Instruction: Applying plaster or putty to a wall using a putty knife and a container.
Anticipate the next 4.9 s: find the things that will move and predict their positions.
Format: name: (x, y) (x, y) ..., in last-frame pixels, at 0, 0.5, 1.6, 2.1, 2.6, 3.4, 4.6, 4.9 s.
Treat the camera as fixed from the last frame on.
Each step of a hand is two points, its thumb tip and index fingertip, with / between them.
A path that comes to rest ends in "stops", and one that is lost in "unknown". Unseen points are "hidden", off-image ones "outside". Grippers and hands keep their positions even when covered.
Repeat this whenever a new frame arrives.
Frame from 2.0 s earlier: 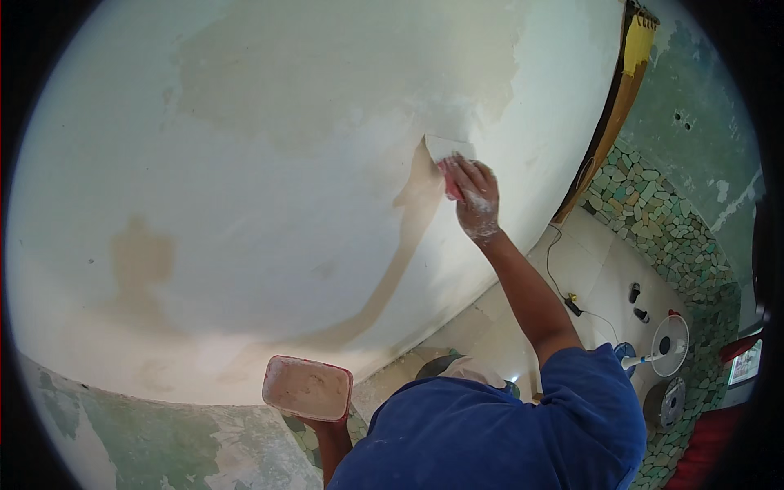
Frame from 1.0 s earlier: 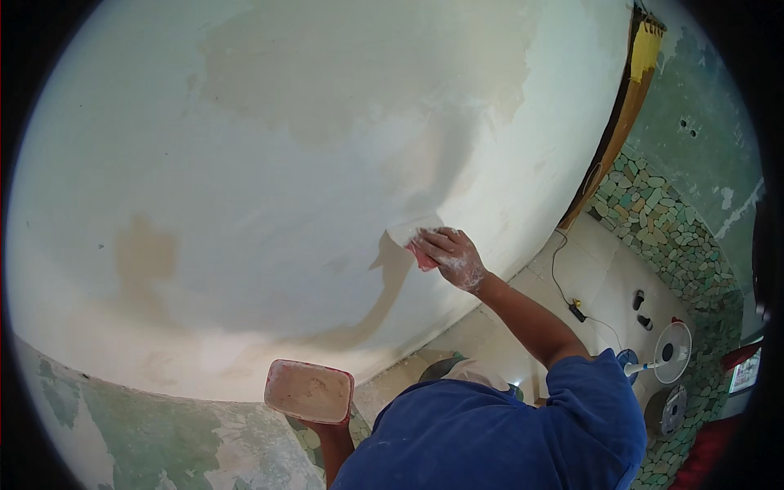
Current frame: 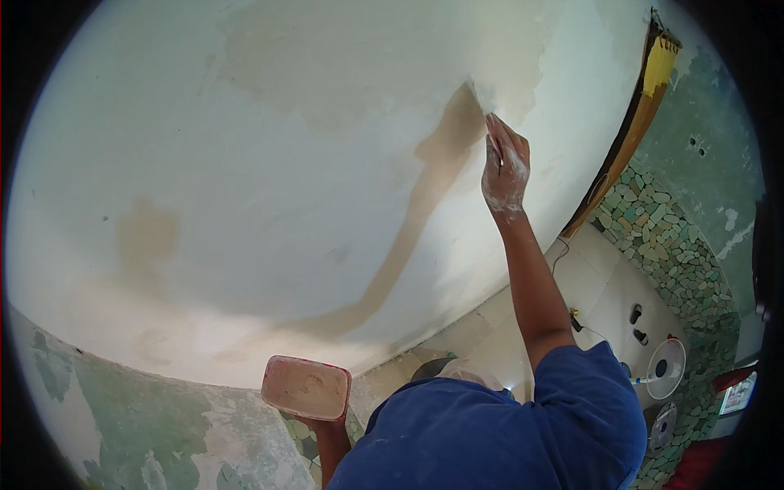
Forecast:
red-handled putty knife: (483, 108) (458, 165) (378, 232) (483, 132) (344, 252) (320, 296) (312, 368) (318, 383)
red plastic putty container: (305, 388) (303, 386) (307, 376) (309, 382) (312, 382) (325, 333) (313, 362) (321, 370)
left hand: (282, 396)/(296, 371) (281, 391)/(296, 369) (285, 382)/(301, 359) (288, 385)/(303, 364) (286, 396)/(294, 370) (263, 381)/(284, 308) (261, 381)/(281, 313) (254, 392)/(272, 329)
right hand: (482, 144)/(480, 124) (467, 186)/(459, 166) (397, 246)/(389, 225) (488, 150)/(488, 136) (353, 258)/(343, 247) (353, 296)/(329, 289) (341, 360)/(312, 353) (348, 374)/(319, 371)

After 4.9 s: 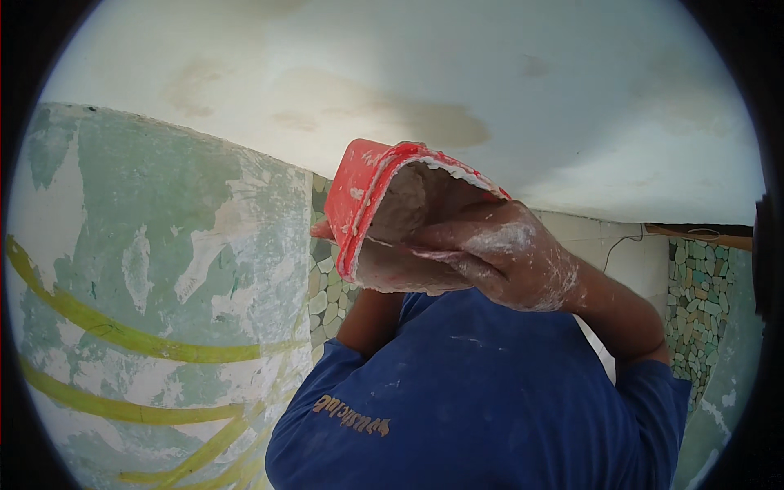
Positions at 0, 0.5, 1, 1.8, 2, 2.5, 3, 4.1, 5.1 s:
red-handled putty knife: (410, 249) (423, 220) (423, 243) (471, 206) (539, 176) (539, 173) (620, 172) (703, 125) (684, 99)
red plastic putty container: (407, 217) (413, 205) (414, 213) (419, 205) (416, 192) (355, 165) (349, 152) (373, 155) (361, 157)
left hand: (316, 210)/(372, 146) (325, 217)/(369, 160) (321, 221)/(357, 170) (336, 216)/(359, 172) (343, 208)/(367, 167) (334, 168)/(367, 145) (338, 152)/(370, 130) (356, 142)/(405, 129) (346, 148)/(384, 127)
right hand: (449, 257)/(420, 237) (449, 238)/(426, 204) (461, 253)/(422, 234) (509, 231)/(487, 191) (562, 187)/(552, 144) (552, 186)/(551, 171) (617, 181)/(623, 172) (691, 145)/(702, 131) (674, 119)/(681, 104)

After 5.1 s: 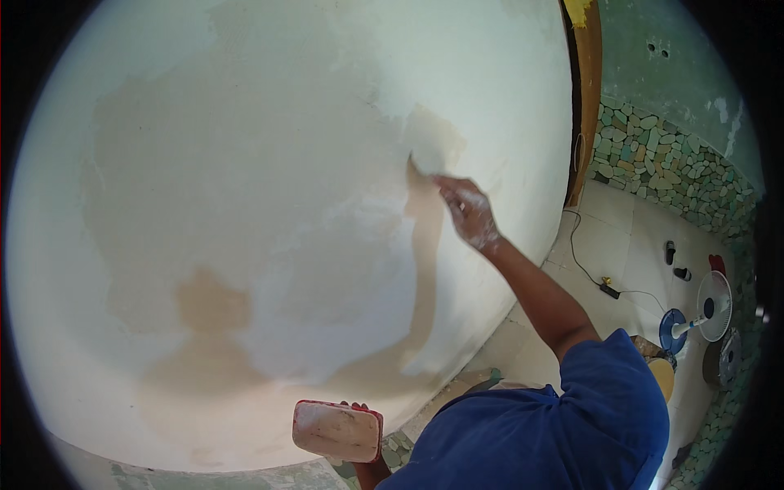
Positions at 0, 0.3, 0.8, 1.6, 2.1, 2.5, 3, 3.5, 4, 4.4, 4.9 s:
red-handled putty knife: (432, 173) (424, 130) (370, 166) (425, 85) (389, 161) (413, 110) (439, 162) (430, 60) (391, 162) (384, 160) (387, 241)
red plastic putty container: (337, 431) (338, 432) (341, 432) (344, 432) (347, 426) (345, 431) (343, 436) (346, 435) (347, 438) (352, 435) (359, 432)
left hand: (324, 432)/(334, 405) (325, 431)/(336, 405) (325, 434)/(337, 406) (325, 434)/(338, 403) (328, 429)/(341, 409) (329, 434)/(341, 405) (333, 434)/(347, 411) (325, 444)/(341, 411) (329, 439)/(337, 413) (337, 437)/(347, 415) (341, 431)/(353, 406)
right hand: (447, 194)/(436, 180) (440, 151)/(429, 134) (403, 175)/(383, 156) (447, 106)/(436, 89) (412, 175)/(396, 157) (424, 135)/(415, 118) (458, 153)/(447, 156) (454, 83)/(446, 62) (417, 183)/(397, 157) (415, 190)/(388, 161) (422, 242)/(398, 226)

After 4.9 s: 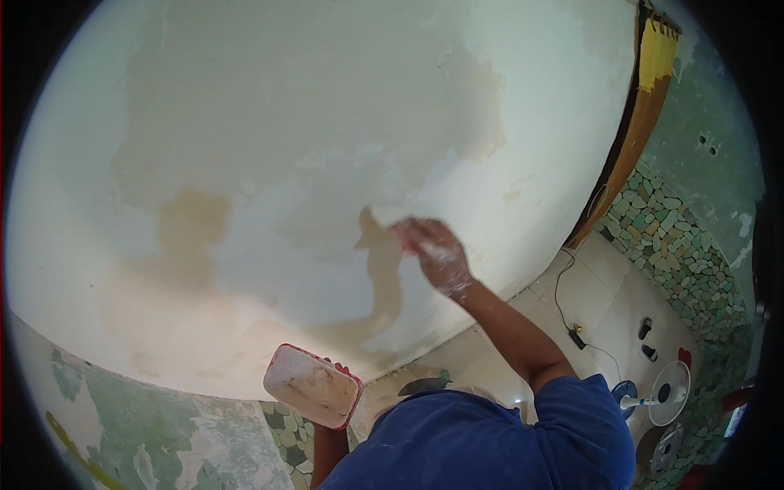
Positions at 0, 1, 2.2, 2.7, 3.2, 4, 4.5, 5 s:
red-handled putty knife: (394, 228) (376, 201) (383, 271) (272, 369) (274, 370) (285, 349) (277, 363) (273, 376)
red plastic putty container: (312, 386) (323, 388) (302, 375) (289, 382) (279, 382) (296, 371) (281, 375) (264, 389)
left hand: (297, 380)/(314, 361) (305, 384)/(324, 363) (254, 386)/(275, 355) (241, 406)/(253, 360) (230, 404)/(254, 365) (242, 373)/(275, 350) (229, 396)/(254, 359) (228, 423)/(240, 358)
right hand: (423, 238)/(408, 218) (399, 223)/(384, 198) (392, 271)/(388, 258) (301, 373)/(279, 363) (299, 371)/(279, 366) (306, 349)/(284, 344) (304, 362)/(280, 357) (291, 378)/(275, 370)

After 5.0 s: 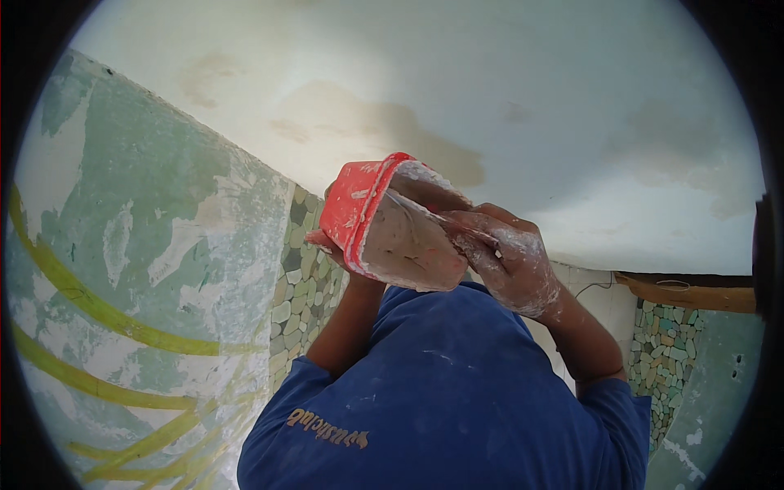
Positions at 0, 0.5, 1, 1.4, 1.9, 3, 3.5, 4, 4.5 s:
red-handled putty knife: (437, 218) (431, 220) (416, 226) (480, 170) (516, 171) (690, 147) (743, 203) hidden hidden
red plastic putty container: (396, 222) (390, 222) (390, 221) (408, 209) (405, 194) (368, 174) (384, 162) (375, 170) (352, 211)
left hand: (296, 238)/(388, 159) (306, 232)/(377, 170) (295, 230)/(352, 182) (341, 190)/(391, 161) (339, 181)/(385, 157) (319, 173)/(359, 145) (331, 168)/(373, 142) (326, 179)/(366, 147) (333, 203)/(369, 168)
right hand: (464, 239)/(448, 214) (461, 243)/(446, 221) (449, 242)/(436, 227) (508, 192)/(498, 162) (535, 194)/(527, 173) (693, 170)/(691, 157) (746, 226)/(745, 212) unknown

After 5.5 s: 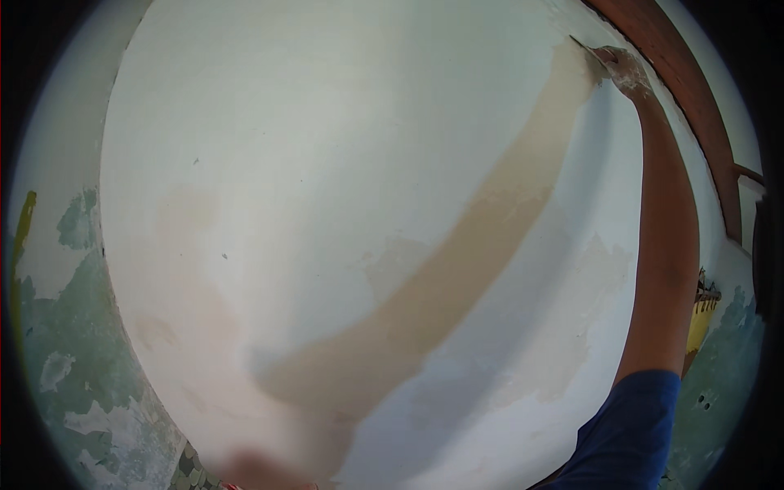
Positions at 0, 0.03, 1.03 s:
red-handled putty knife: (589, 50) (590, 50) (571, 36)
right hand: (603, 59)/(597, 47) (605, 59)/(598, 47) (582, 33)/(584, 28)

